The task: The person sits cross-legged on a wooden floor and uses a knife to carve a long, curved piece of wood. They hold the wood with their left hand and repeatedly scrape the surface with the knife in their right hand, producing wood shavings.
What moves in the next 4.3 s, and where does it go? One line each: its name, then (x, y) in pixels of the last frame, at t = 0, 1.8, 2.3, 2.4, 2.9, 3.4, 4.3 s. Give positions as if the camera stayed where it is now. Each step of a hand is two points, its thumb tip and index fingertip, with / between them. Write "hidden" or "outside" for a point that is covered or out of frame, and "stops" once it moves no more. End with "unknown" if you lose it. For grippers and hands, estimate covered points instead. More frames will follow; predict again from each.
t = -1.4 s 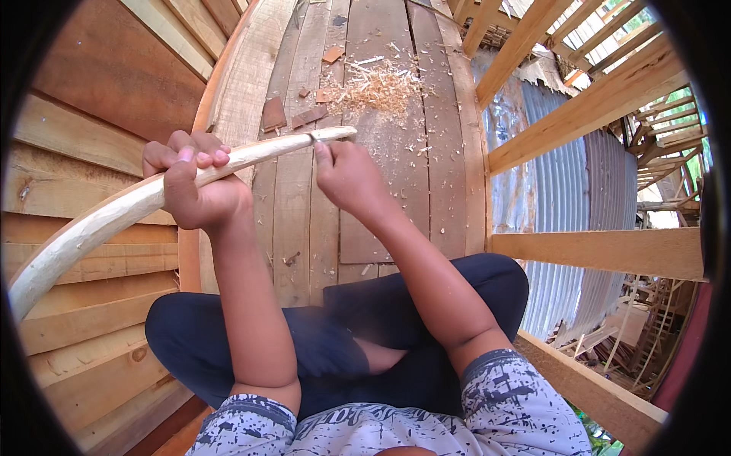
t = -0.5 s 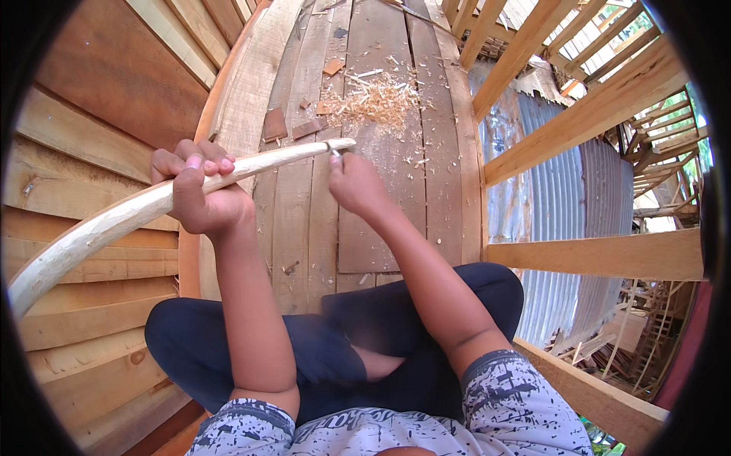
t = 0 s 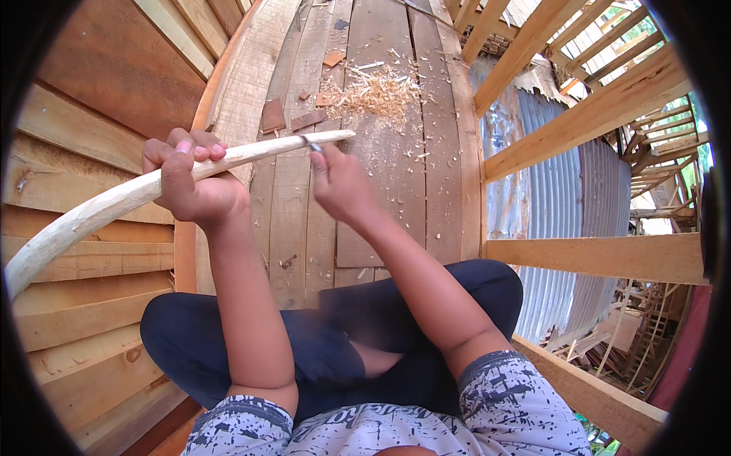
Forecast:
carving knife: (311, 145) (314, 140) (338, 140) (316, 139) (332, 141) (339, 139) (339, 138)
right hand: (325, 152)/(327, 164) (326, 149)/(335, 161) (343, 151)/(351, 161) (322, 150)/(331, 162) (337, 149)/(344, 162) (342, 146)/(349, 158) (346, 151)/(355, 162)

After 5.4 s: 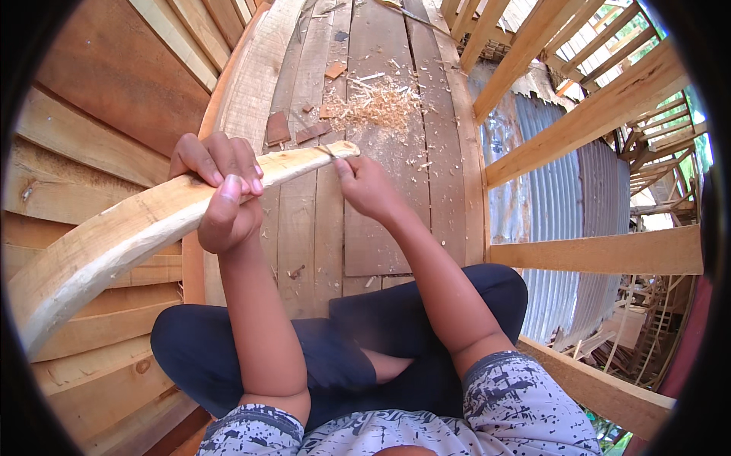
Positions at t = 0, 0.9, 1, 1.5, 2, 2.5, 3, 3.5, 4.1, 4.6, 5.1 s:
long curved piece of wood: (171, 207) (167, 204) (168, 202) (160, 202) (164, 204) (158, 205) (156, 209) (162, 209) (166, 204) (164, 208) (163, 211)
carving knife: (331, 155) (316, 157) (326, 152) (311, 158) (323, 157) (321, 163) (329, 165) (342, 165) (369, 163) (327, 165) (345, 163)
left hand: (233, 182)/(211, 177) (218, 180)/(203, 178) (211, 179)/(199, 180) (202, 182)/(190, 185) (209, 175)/(195, 179) (199, 170)/(189, 177) (188, 166)/(178, 166) (200, 167)/(186, 176) (206, 167)/(190, 170) (196, 163)/(186, 183) (193, 170)/(188, 190)
right hand: (346, 164)/(351, 183) (332, 160)/(340, 180) (333, 160)/(340, 181) (326, 169)/(332, 184) (331, 163)/(338, 180) (330, 169)/(338, 186) (346, 158)/(350, 186) (359, 160)/(358, 184) (376, 162)/(375, 183) (349, 153)/(350, 181) (360, 157)/(359, 179)

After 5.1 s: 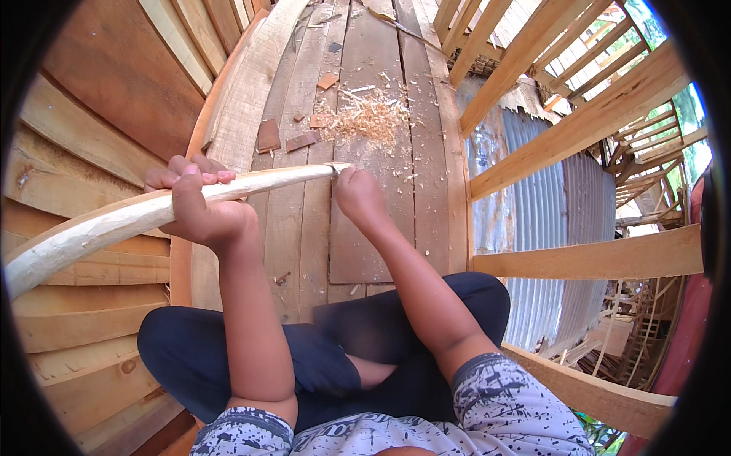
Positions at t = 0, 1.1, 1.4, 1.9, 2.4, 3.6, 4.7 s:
long curved piece of wood: (158, 207) (157, 207) (157, 206) (159, 198) (172, 174) (185, 149) outside
carving knife: (335, 171) (348, 171) (333, 171) (336, 166) (337, 161) (320, 154) (356, 179)
left hand: (190, 169)/(183, 188) (191, 167)/(181, 185) (191, 165)/(181, 184) (183, 150)/(184, 172) (215, 122)/(191, 134) (226, 134)/(237, 147) (369, 5)/(368, 26)
right hand: (349, 166)/(347, 187) (365, 167)/(365, 189) (348, 165)/(349, 188) (346, 162)/(344, 184) (346, 159)/(343, 183) (330, 156)/(324, 169) (357, 167)/(355, 182)

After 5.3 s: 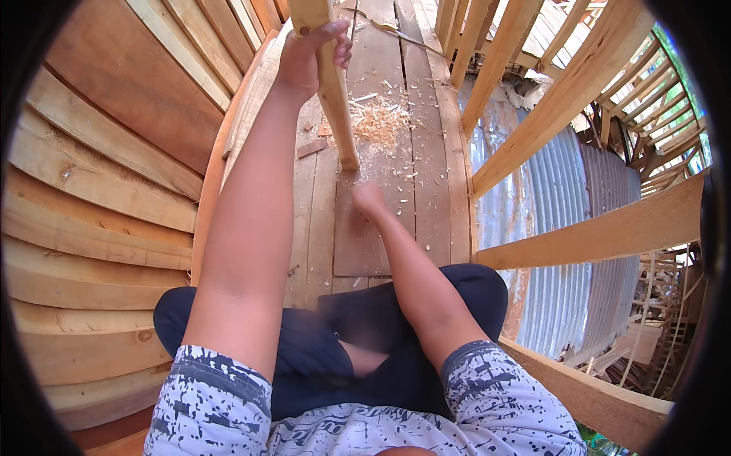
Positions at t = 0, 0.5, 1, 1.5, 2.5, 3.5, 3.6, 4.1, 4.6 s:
long curved piece of wood: (312, 17) (295, 22) (293, 19) (296, 21) (296, 21) (293, 24) (290, 25) (289, 27) (295, 22)
carving knife: (359, 176) (344, 133) (343, 136) (347, 155) (348, 162) (345, 141) (348, 161) stops
left hand: (341, 26)/(342, 38) (325, 28)/(325, 39) (322, 30)/(324, 43) (325, 30)/(327, 41) (325, 30)/(326, 43) (325, 34)/(325, 44) (322, 32)/(322, 43) (321, 36)/(322, 46) (327, 30)/(328, 41)
right hand: (359, 170)/(359, 182) (346, 144)/(339, 161) (347, 147)/(339, 163) (350, 159)/(337, 176) (350, 168)/(351, 178) (346, 152)/(341, 165) (349, 163)/(344, 177) (353, 168)/(360, 177) (353, 165)/(348, 174)

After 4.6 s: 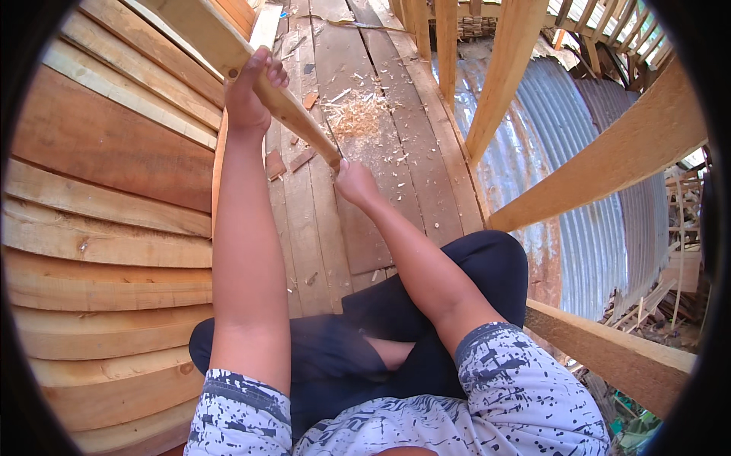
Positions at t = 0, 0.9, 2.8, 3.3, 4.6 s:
long curved piece of wood: (231, 56) (224, 61) hidden (221, 73) (175, 217)
carving knife: (342, 160) (326, 144) (327, 145) (325, 145) (296, 175)
right hand: (343, 163)/(343, 172) (328, 154)/(333, 160) (329, 158)/(335, 164) (333, 168)/(340, 168) (310, 179)/(317, 183)

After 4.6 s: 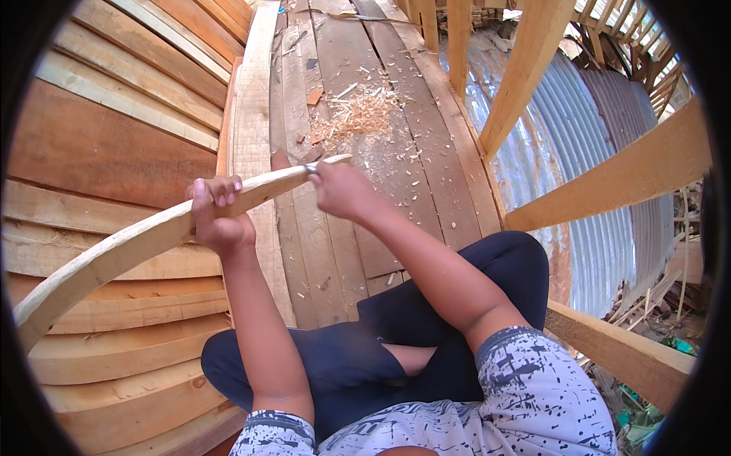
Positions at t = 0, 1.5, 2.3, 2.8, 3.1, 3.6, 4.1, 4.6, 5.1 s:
long curved piece of wood: (180, 222) (193, 206) (194, 212) (200, 203) (196, 201) (188, 198) (189, 199) (191, 192) (186, 193)
carving knife: (311, 170) (335, 159) (321, 171) (346, 165) (332, 163) (336, 160) (317, 163) (346, 157) (348, 157)
left hand: (199, 179)/(211, 200) (221, 197)/(224, 206) (223, 209)/(224, 211) (231, 195)/(233, 199) (227, 189)/(231, 196) (213, 177)/(220, 190) (205, 170)/(217, 185) (204, 160)/(217, 178) (200, 166)/(212, 182)
right hand: (327, 174)/(333, 178) (340, 172)/(348, 183) (337, 173)/(354, 186) (348, 170)/(359, 183) (334, 171)/(343, 183) (336, 167)/(344, 179) (327, 167)/(335, 181) (340, 168)/(347, 176) (339, 170)/(348, 177)

